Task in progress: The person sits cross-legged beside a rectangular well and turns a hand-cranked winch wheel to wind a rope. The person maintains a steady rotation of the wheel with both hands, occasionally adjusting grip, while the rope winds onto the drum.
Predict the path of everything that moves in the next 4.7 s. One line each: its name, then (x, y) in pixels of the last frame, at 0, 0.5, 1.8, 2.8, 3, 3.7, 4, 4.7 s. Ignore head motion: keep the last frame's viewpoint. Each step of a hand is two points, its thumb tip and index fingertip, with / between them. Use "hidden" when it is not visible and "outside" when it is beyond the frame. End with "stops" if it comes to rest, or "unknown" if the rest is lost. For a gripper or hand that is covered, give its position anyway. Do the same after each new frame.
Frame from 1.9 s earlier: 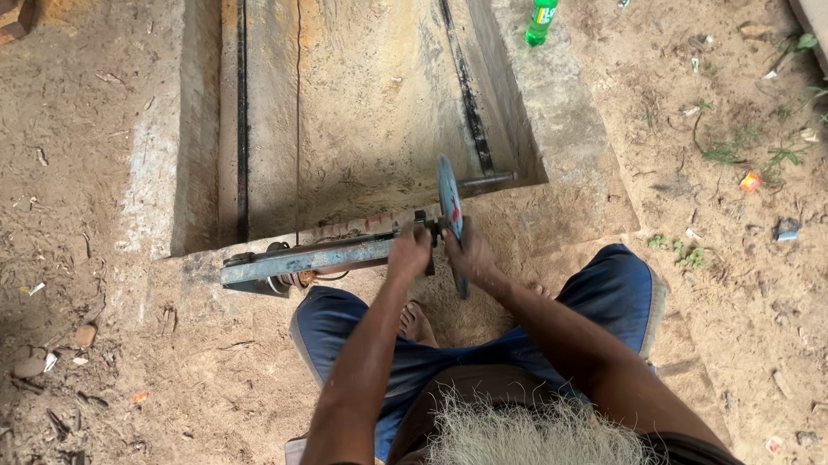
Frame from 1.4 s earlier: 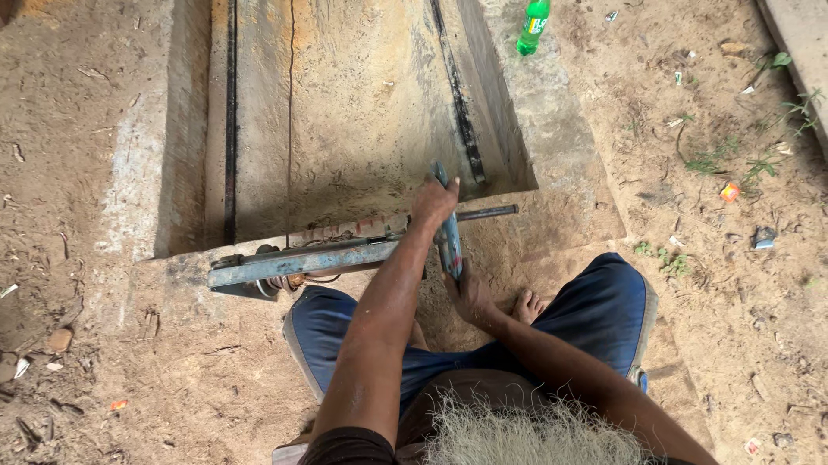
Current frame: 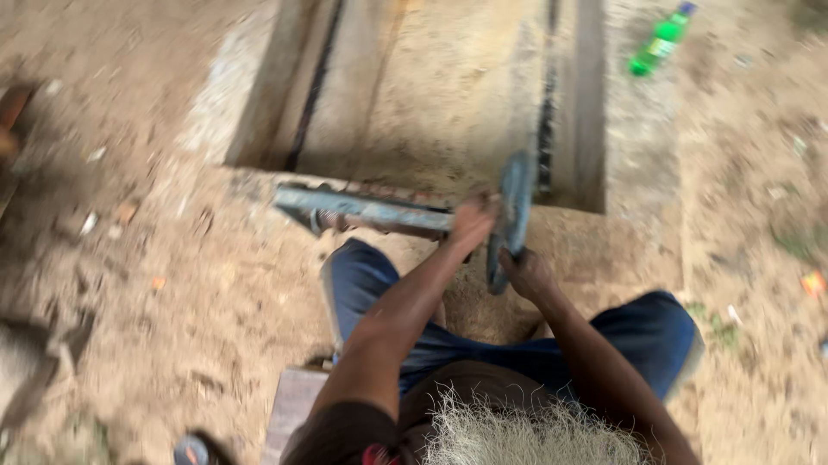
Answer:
left hand: (498, 196)/(492, 190) (533, 191)/(518, 198) (488, 217)/(482, 219) (523, 237)/(504, 220) (511, 275)/(497, 258) (494, 199)/(484, 194) (527, 208)/(500, 188) (487, 278)/(492, 253)
right hand: (503, 250)/(510, 263) (484, 300)/(492, 300) (498, 243)/(502, 240) (522, 248)/(523, 251) (531, 197)/(535, 187) (489, 288)/(500, 275) (507, 269)/(506, 261) (505, 185)/(511, 189)

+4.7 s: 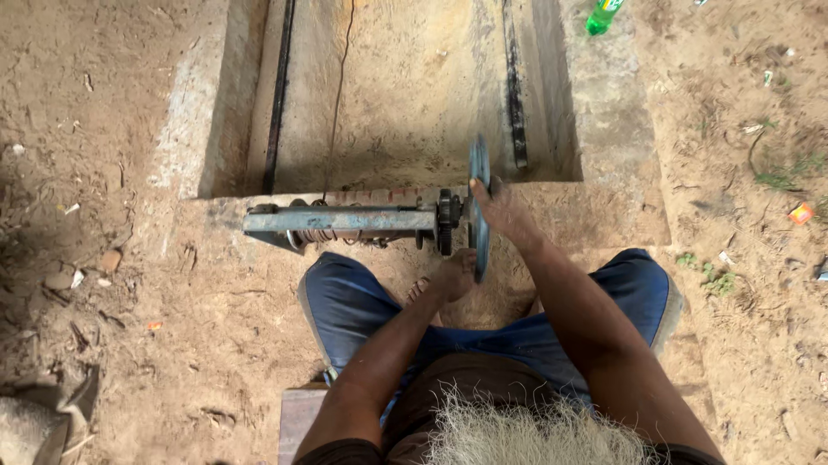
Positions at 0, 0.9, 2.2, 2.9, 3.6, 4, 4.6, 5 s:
left hand: (471, 273)/(473, 247) (495, 173)/(473, 166) (491, 172)/(471, 175) (493, 239)/(472, 228) (457, 189)/(458, 189) (495, 194)/(478, 195) (492, 276)/(481, 270) (461, 230)/(459, 224)
right hand: (476, 179)/(483, 181) (485, 240)/(486, 237) (466, 275)/(473, 274) (481, 178)/(489, 175) (467, 263)/(477, 269) (500, 264)/(507, 268) (475, 188)/(479, 199) (472, 229)/(475, 230)

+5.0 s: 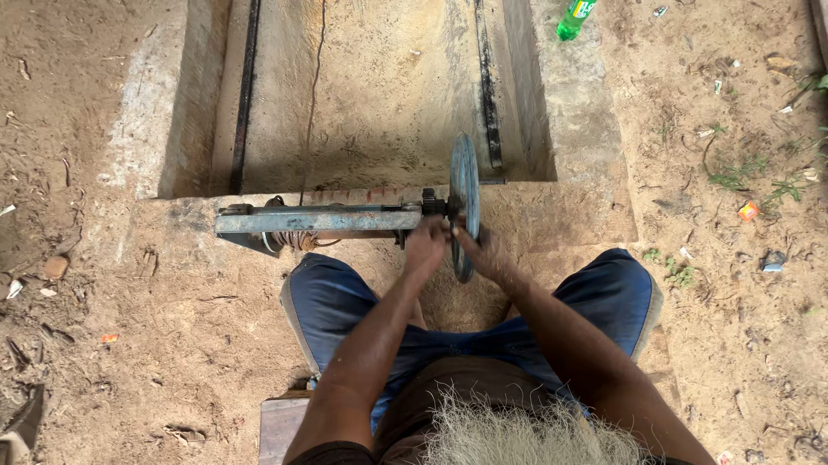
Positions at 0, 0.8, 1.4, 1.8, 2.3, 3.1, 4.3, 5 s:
left hand: (445, 230)/(443, 224) (481, 182)/(463, 182) (480, 247)/(466, 234) (478, 280)/(467, 270) (449, 197)/(449, 199) (481, 245)/(466, 234) (477, 173)/(461, 181) (474, 246)/(455, 223)
right hand: (458, 229)/(460, 230) (451, 258)/(453, 258) (483, 175)/(488, 159) (463, 179)/(465, 197) (458, 258)/(465, 269) (496, 204)/(496, 197) (467, 280)/(463, 263) (454, 165)/(459, 170)

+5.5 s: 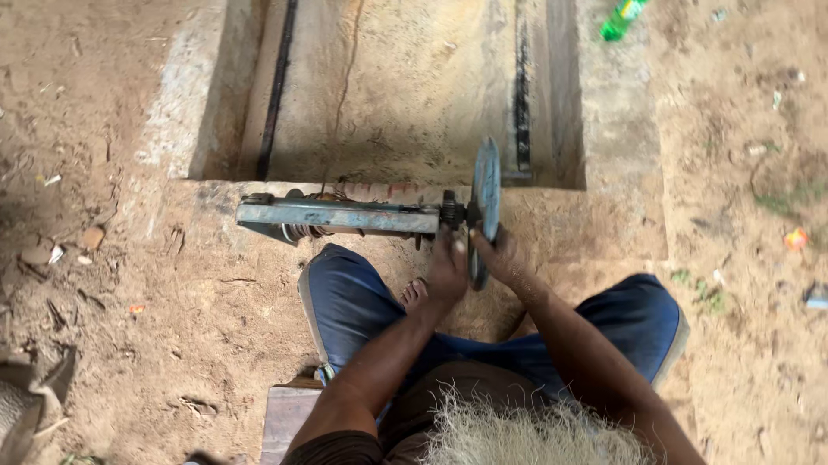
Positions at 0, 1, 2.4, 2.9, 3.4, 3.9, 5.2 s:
left hand: (461, 246)/(450, 229) (494, 215)/(476, 196) (499, 163)/(474, 157) (497, 220)/(476, 196) (494, 270)/(477, 253) (454, 242)/(456, 245) (496, 267)/(475, 245)
right hand: (474, 232)/(479, 226) (508, 216)/(509, 218) (464, 252)/(475, 260) (493, 256)/(506, 265) (473, 190)/(476, 196) (462, 260)/(471, 276) (479, 187)/(474, 192)

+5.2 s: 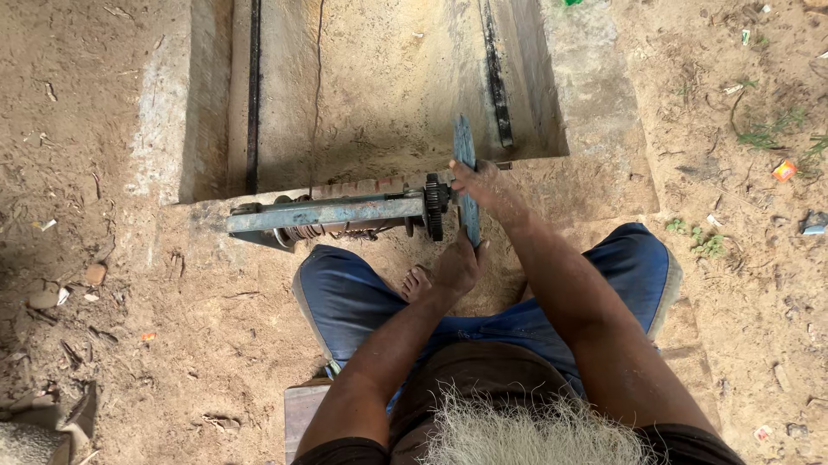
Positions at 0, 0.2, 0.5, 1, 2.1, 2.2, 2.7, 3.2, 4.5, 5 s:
left hand: (488, 243)/(465, 224) (484, 257)/(463, 241) (452, 244)/(449, 236) (475, 137)/(448, 139) (484, 229)/(462, 209) (485, 235)/(463, 211) (439, 190)/(436, 187) (477, 164)/(462, 168) (443, 209)/(437, 197) (472, 137)/(458, 144)
right hand: (455, 165)/(453, 172) (456, 180)/(458, 192) (456, 215)/(465, 222) (454, 227)/(464, 226) (453, 160)/(460, 169) (449, 169)/(456, 179) (457, 224)/(463, 223) (472, 268)/(475, 262) (455, 207)/(452, 202) (455, 255)/(469, 259)

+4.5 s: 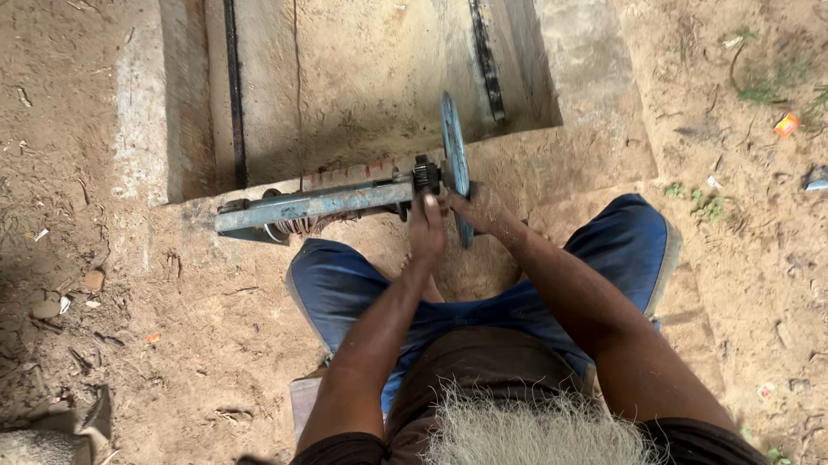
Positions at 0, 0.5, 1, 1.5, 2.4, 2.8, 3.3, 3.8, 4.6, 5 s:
left hand: (433, 201)/(427, 187) (460, 123)/(446, 130) (470, 176)/(449, 162) (472, 206)/(449, 185) (431, 156)/(425, 150) (463, 132)/(446, 135) (465, 175)/(446, 161) (477, 221)/(451, 195) (440, 217)/(435, 212) (460, 136)/(445, 149)
right hand: (445, 196)/(443, 191) (450, 244)/(464, 247) (488, 202)/(494, 201) (436, 149)/(451, 152) (450, 224)/(461, 203) (449, 243)/(463, 209) (480, 180)/(477, 176) (434, 150)/(448, 162) (447, 220)/(460, 208) (447, 236)/(459, 224)

